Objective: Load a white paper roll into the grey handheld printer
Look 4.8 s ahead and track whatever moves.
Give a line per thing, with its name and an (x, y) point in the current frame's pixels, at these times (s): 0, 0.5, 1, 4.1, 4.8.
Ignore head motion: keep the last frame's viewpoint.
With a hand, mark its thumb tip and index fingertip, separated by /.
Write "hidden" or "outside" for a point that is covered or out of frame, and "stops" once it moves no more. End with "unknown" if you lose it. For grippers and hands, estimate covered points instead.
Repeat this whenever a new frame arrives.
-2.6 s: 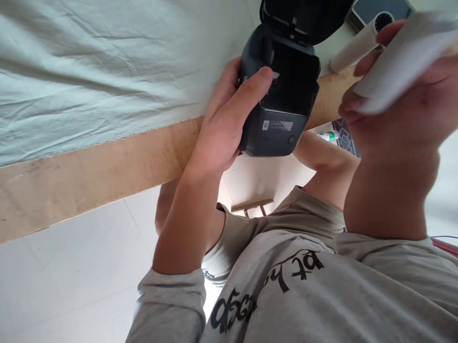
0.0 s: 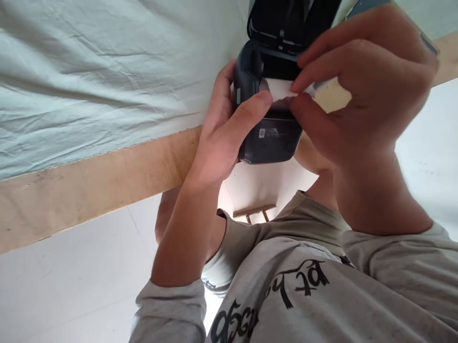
grey handheld printer: (270, 105) (274, 102) (277, 95) (269, 99) (267, 102)
thin white paper roll with wide black core: (283, 92) (284, 108) (281, 135) hidden (367, 55)
left hand: (275, 78)/(271, 63) (287, 123)/(272, 59) (291, 88)/(267, 75) (256, 72)/(264, 99) (255, 75)/(265, 102)

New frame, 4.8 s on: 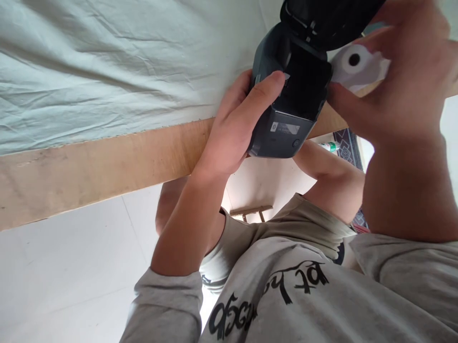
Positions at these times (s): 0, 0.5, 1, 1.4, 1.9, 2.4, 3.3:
thick white paper roll with narrow core: (351, 65) (343, 96) (357, 57) (301, 87) (297, 106) (299, 129) (296, 128)
left hand: (279, 69)/(286, 95) (281, 66)/(287, 91) (281, 67)/(283, 93) (277, 70)/(281, 97) (305, 112)/(294, 51) (292, 108)/(287, 56) (265, 51)/(277, 92)
right hand: (331, 93)/(346, 53) (327, 117)/(335, 81) (393, 70)/(357, 49) (319, 97)/(313, 87) (346, 98)/(369, 49) (350, 75)/(338, 32) (336, 99)/(332, 37)

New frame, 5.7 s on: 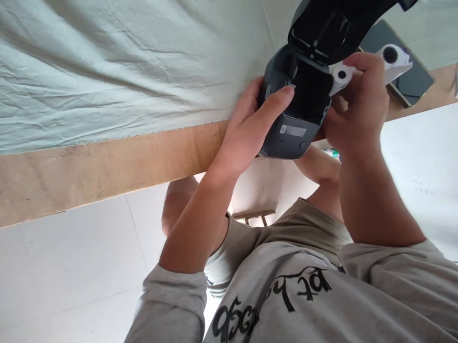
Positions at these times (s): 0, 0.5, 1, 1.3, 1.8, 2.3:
thin white paper roll with wide black core: (392, 63) (376, 66) (339, 81) (325, 81) (300, 100) (310, 124)
left hand: (292, 87)/(293, 94) (290, 88)/(292, 95) (291, 87)/(294, 97) (292, 87)/(290, 99) (301, 103)/(293, 71) (302, 115)/(300, 64)

